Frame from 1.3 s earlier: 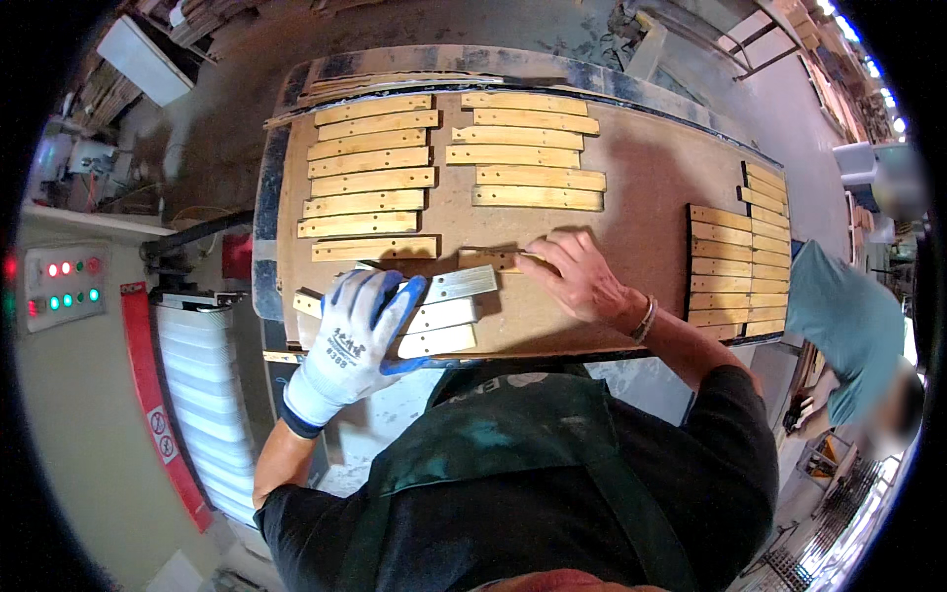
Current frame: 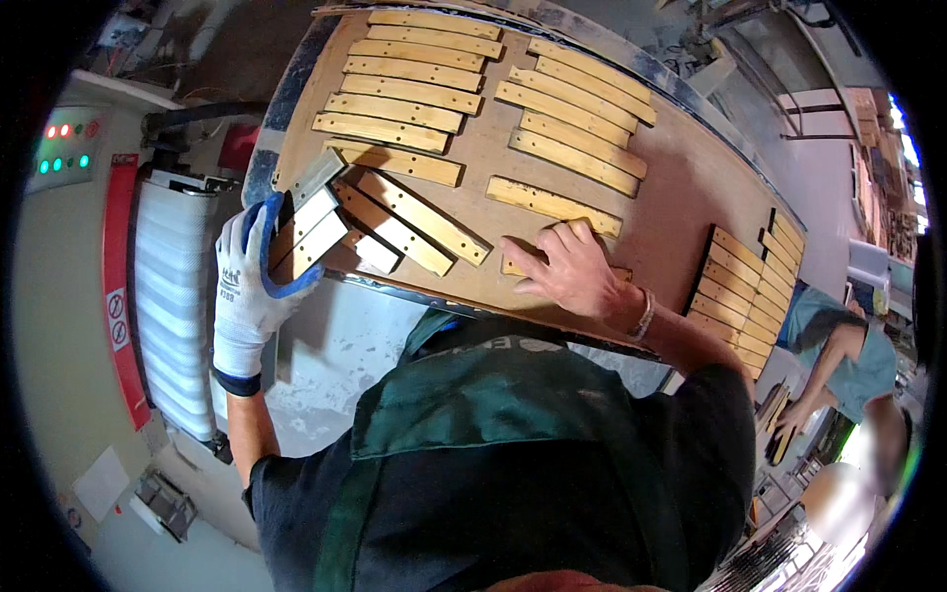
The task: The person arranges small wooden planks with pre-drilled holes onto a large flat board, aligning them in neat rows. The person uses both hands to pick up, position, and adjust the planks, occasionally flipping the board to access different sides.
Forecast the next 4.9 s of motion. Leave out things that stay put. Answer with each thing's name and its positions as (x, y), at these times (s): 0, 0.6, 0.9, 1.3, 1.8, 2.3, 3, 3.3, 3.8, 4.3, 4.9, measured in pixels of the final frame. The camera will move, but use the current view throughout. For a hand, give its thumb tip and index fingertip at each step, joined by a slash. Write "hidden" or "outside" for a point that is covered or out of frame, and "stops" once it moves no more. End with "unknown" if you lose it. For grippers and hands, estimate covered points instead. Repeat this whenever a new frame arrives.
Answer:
gray plank with holes: (308, 184) (297, 200) (348, 237) (356, 284) (389, 242) (377, 237) (352, 230) stops
bunch of wooden planks: (300, 237) (280, 259) (316, 289) (325, 329) (358, 281) (361, 275) (496, 316) (494, 313) (498, 309) (504, 304) (516, 286)
orange-brown wooden plank: (565, 272) (575, 205) stops
wooden plank with holes: (423, 218) (387, 197) (389, 162) (396, 160) (388, 174) stops
wooden plank with holes: (392, 229) (366, 218) (366, 187) (373, 189) stops
pale wooden plank with holes: (360, 244) (345, 240) (311, 232) (318, 221) (348, 212) stops
wooden plank with holes: hidden hidden hidden hidden hidden hidden (566, 231) (520, 244) (533, 237) (554, 231) (551, 243)
wooden plank with holes: hidden hidden hidden hidden hidden hidden (539, 249) (528, 236) (549, 222) (555, 229) (555, 229)
wooden plank with holes: hidden hidden hidden hidden hidden hidden (556, 271) (521, 279) (544, 281) (560, 278) (560, 278)
left hand: (311, 268)/(276, 195) (287, 288)/(250, 226) (317, 313)/(299, 245) (320, 344)/(320, 288) (347, 294)/(368, 245) (346, 290)/(365, 256) (483, 328)/(507, 303) (477, 330)/(505, 300) (486, 329)/(506, 297) (496, 323)/(515, 287) (508, 303)/(529, 274)
right hand: (526, 284)/(509, 239) (407, 284)/(385, 236) (417, 206)/(389, 197) (381, 233)/(353, 231) (422, 265)/(409, 247) (427, 273)/(428, 255) (545, 305)/(581, 255) (535, 277)/(527, 235) (563, 262)/(564, 211) (574, 251)/(576, 212) (638, 248)/(655, 243)

